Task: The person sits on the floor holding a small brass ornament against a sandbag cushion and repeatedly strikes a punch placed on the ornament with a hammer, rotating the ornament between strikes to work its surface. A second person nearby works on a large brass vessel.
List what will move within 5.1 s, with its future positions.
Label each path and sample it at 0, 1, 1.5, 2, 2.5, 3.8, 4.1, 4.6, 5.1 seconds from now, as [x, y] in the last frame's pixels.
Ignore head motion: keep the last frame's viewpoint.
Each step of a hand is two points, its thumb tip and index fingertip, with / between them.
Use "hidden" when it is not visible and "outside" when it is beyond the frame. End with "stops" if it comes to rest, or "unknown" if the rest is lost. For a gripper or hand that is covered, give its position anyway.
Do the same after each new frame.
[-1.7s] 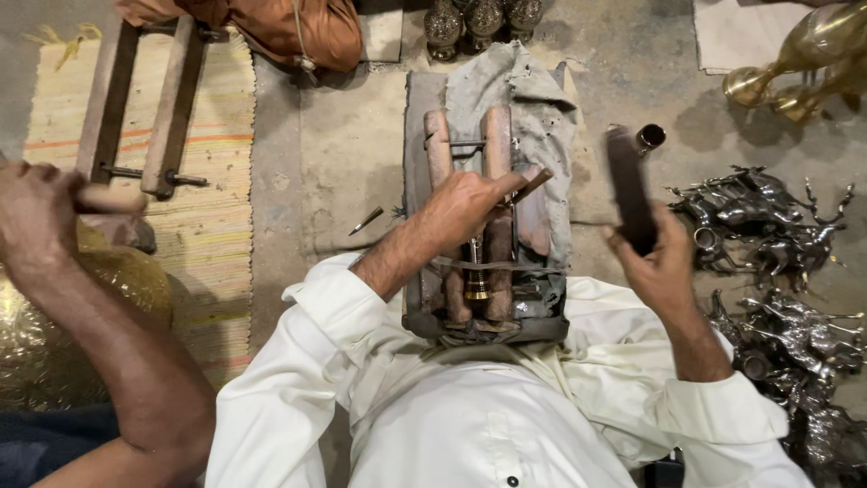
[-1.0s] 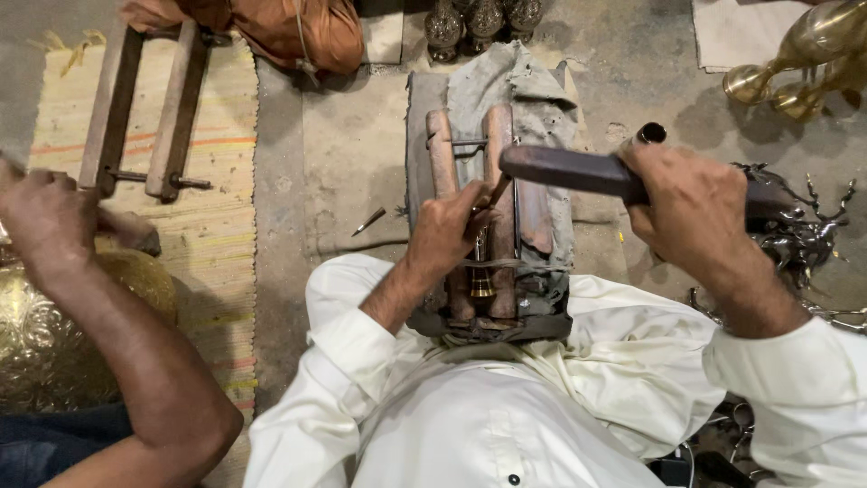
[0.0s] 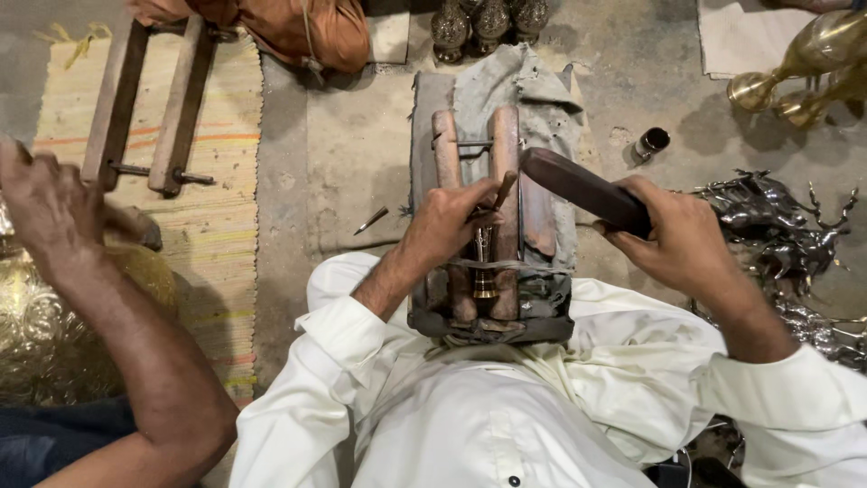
dark wooden mallet stick: [616, 206] [657, 214] [644, 185] [605, 110] [586, 97] [512, 179] [579, 179] [676, 180] [658, 209]
metal engraving punch: [501, 192] [506, 202] [492, 202] [456, 187] [449, 195] [426, 187] [506, 174] [537, 179] [547, 187]
small dark brass vase: [484, 252] [484, 252] [484, 252] [484, 252] [484, 252] [494, 233] [504, 222] stops
left hand: [499, 217]/[496, 189] [497, 221]/[511, 196] [489, 219]/[490, 191] [478, 202]/[465, 188] [479, 207]/[460, 200] [453, 213]/[441, 189] [515, 197]/[510, 166] [519, 203]/[527, 177] [521, 213]/[534, 184]
right hand: [602, 228]/[614, 191] [635, 242]/[656, 210] [632, 187]/[618, 153] [557, 122]/[525, 100] [521, 125]/[503, 96] [487, 209]/[487, 186] [564, 202]/[554, 177] [665, 201]/[665, 150] [662, 234]/[667, 192]

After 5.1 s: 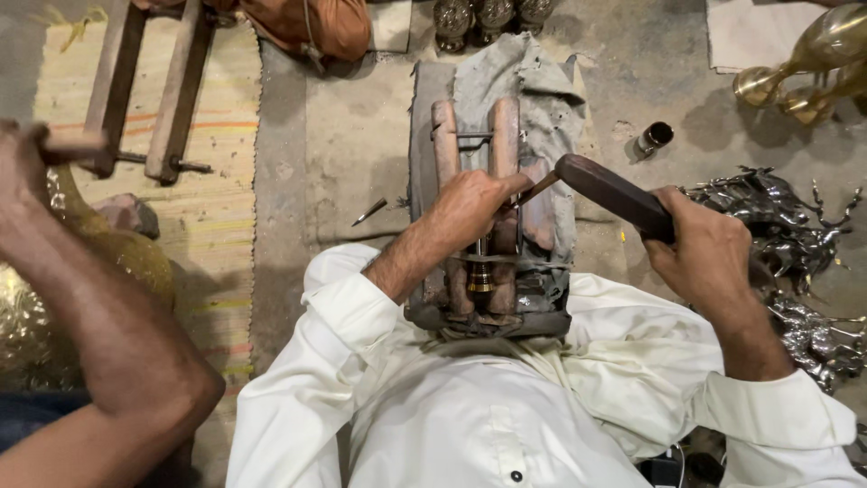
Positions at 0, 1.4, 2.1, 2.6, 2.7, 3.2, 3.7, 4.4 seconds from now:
dark wooden mallet stick: [645, 213] [635, 103] [642, 106] [637, 153] [649, 143] [665, 175] [669, 173] [661, 85]
metal engraving punch: [536, 188] [476, 166] [467, 172] [497, 175] [498, 179] [521, 192] [494, 178] [470, 172]
left hand: [511, 214]/[524, 185] [494, 185]/[477, 169] [486, 186]/[472, 177] [503, 202]/[497, 171] [504, 201]/[500, 170] [498, 216]/[518, 182] [497, 200]/[498, 172] [488, 186]/[478, 170]
right hand: [648, 237]/[653, 196] [619, 104]/[600, 71] [612, 110]/[588, 81] [627, 171]/[625, 125] [643, 158]/[640, 111] [669, 190]/[662, 141] [671, 195]/[673, 148] [609, 93]/[579, 73]

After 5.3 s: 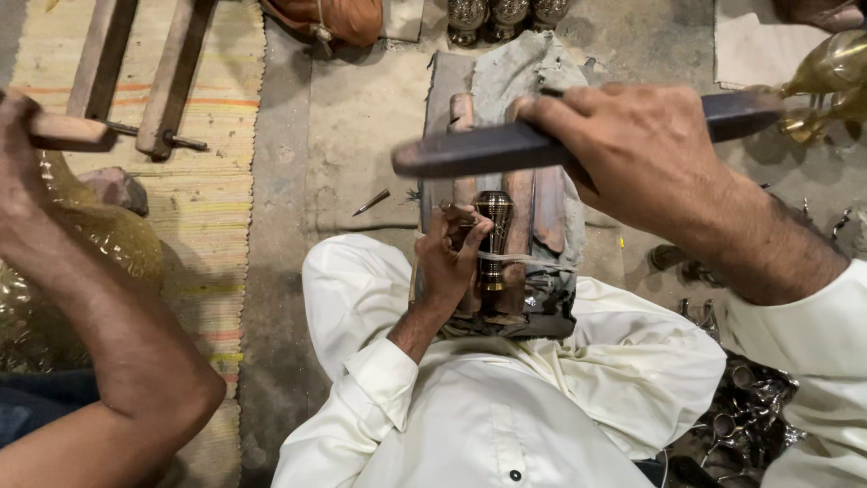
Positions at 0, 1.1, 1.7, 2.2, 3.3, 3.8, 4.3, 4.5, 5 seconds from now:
dark wooden mallet stick: [593, 134] [682, 192] [646, 223] [650, 250] [601, 172] [582, 211] [600, 347] [594, 346] [588, 344]
metal engraving punch: [458, 217] [508, 206] [530, 219] [539, 240] [454, 224] [421, 206] [510, 202] [503, 202] [461, 188]
left hand: [484, 222]/[469, 211] [495, 228]/[502, 200] [506, 243]/[522, 217] [501, 254]/[530, 234] [470, 234]/[456, 226] [449, 221]/[436, 207] [522, 230]/[505, 203] [519, 231]/[509, 199] [465, 210]/[475, 195]
right hand: [557, 143]/[533, 108] [656, 196]/[640, 164] [642, 253]/[649, 211] [624, 285]/[636, 253] [546, 177]/[534, 159] [572, 235]/[583, 208] [580, 337]/[579, 334] [574, 332]/[572, 332] [568, 329]/[565, 328]

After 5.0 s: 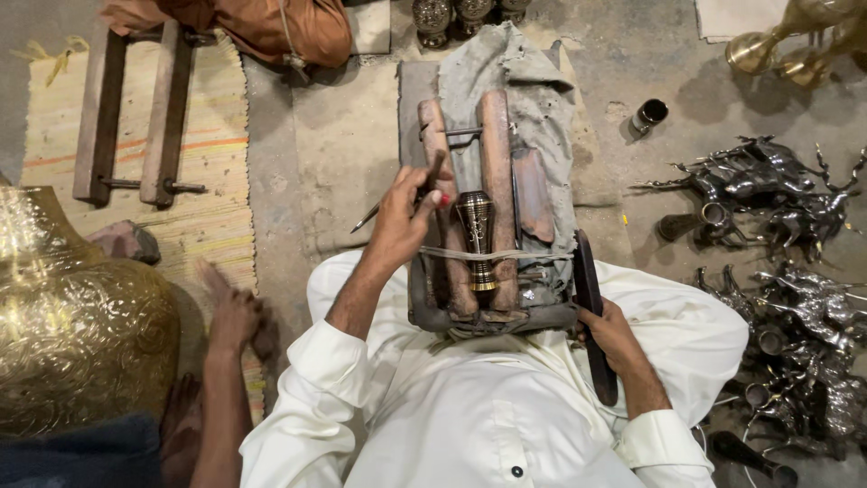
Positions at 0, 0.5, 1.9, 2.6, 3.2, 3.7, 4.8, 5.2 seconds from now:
dark wooden mallet stick: [593, 317] [592, 318] [645, 253] [553, 164] [634, 166] [648, 173] [638, 226] [637, 242]
metal engraving punch: [432, 175] [458, 194] [474, 219] [431, 220] [472, 213] [481, 210] [486, 234] [485, 241]
left hand: [439, 196]/[447, 180] [477, 218]/[473, 191] [469, 238]/[480, 214] [458, 231]/[445, 218] [471, 233]/[466, 207] [474, 233]/[473, 208] [468, 251]/[491, 219] [465, 252]/[486, 229]
right hand: [571, 304]/[568, 304] [572, 307]/[572, 309] [628, 272]/[618, 225] [534, 162]/[516, 137] [617, 183]/[595, 145] [639, 191]/[618, 147] [625, 237]/[628, 199] [634, 258]/[624, 219]

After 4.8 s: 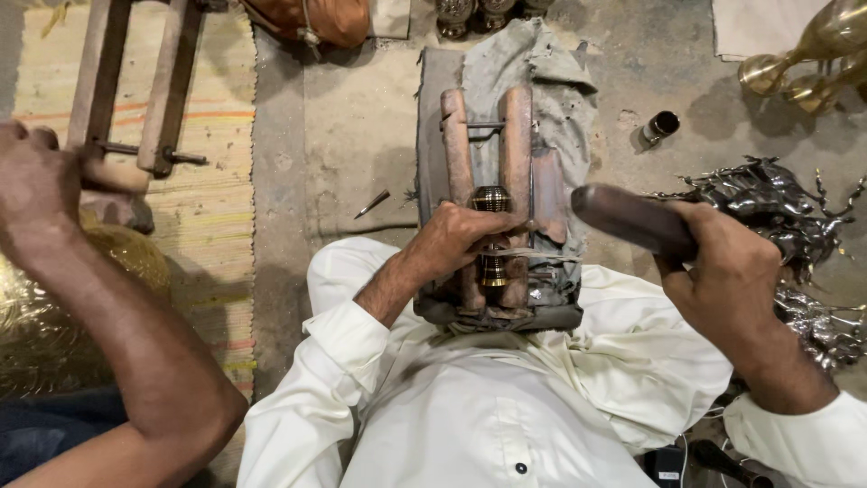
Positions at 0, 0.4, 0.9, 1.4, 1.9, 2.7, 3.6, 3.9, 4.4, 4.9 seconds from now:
dark wooden mallet stick: [671, 233] [666, 249] [606, 259] [657, 249] [660, 232] [590, 183] [672, 179] [687, 209] [674, 204] [649, 254]
metal engraving punch: [512, 229] [510, 236] [496, 193] [542, 220] [534, 211] [455, 212] [511, 199] [525, 206] [540, 205] [517, 191]
left hand: [492, 244]/[520, 215] [487, 245]/[513, 225] [498, 219]/[496, 188] [504, 225]/[530, 212] [505, 223]/[526, 205] [488, 225]/[474, 215] [497, 227]/[503, 195] [498, 225]/[518, 198] [513, 230]/[530, 204] [510, 216]/[521, 189]
right hand: [656, 243]/[664, 206] [659, 265]/[656, 226] [591, 295]/[600, 270] [638, 258]/[665, 230] [657, 251]/[665, 205] [575, 170]/[579, 142] [659, 198]/[651, 162] [665, 227]/[656, 175] [662, 238]/[680, 198] [653, 280]/[649, 237]

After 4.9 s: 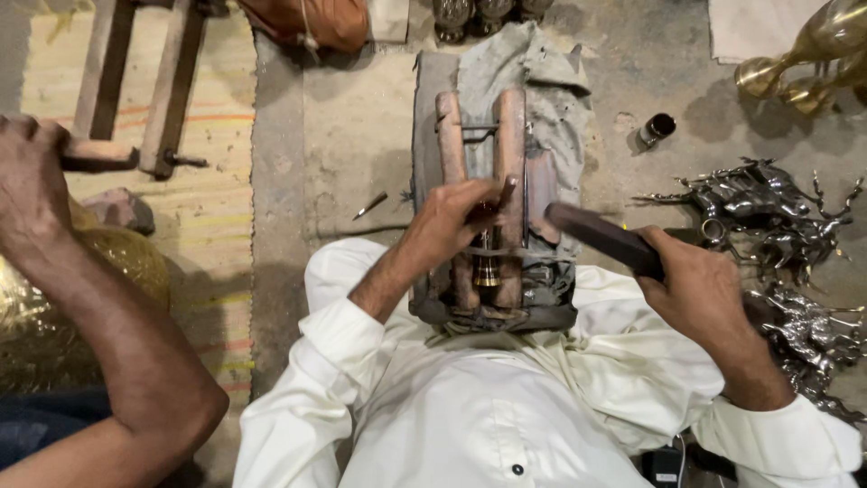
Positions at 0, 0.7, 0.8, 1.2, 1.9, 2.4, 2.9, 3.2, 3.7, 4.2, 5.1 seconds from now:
dark wooden mallet stick: [637, 253] [636, 238] [648, 226] [633, 178] [642, 195] [614, 196] [642, 176] [654, 177] [654, 177] [617, 233] [652, 206]
metal engraving punch: [504, 194] [538, 210] [531, 209] [507, 200] [469, 201] [461, 213] [475, 218] [493, 204] [526, 198] [543, 199] [529, 190]
left hand: [498, 219]/[508, 192] [503, 223]/[528, 202] [502, 226]/[523, 202] [490, 223]/[502, 194] [486, 218]/[478, 199] [483, 227]/[470, 214] [498, 224]/[484, 201] [503, 224]/[492, 202] [498, 224]/[515, 196] [514, 218]/[529, 196] [496, 212]/[517, 189]
right hand: [641, 279]/[636, 237] [640, 256]/[648, 220] [644, 246]/[654, 205] [637, 201]/[634, 155] [624, 212]/[614, 171] [598, 209]/[582, 174] [614, 175]/[592, 151] [635, 187]/[620, 150] [656, 205]/[657, 157] [610, 260]/[624, 227] [646, 223]/[642, 180]

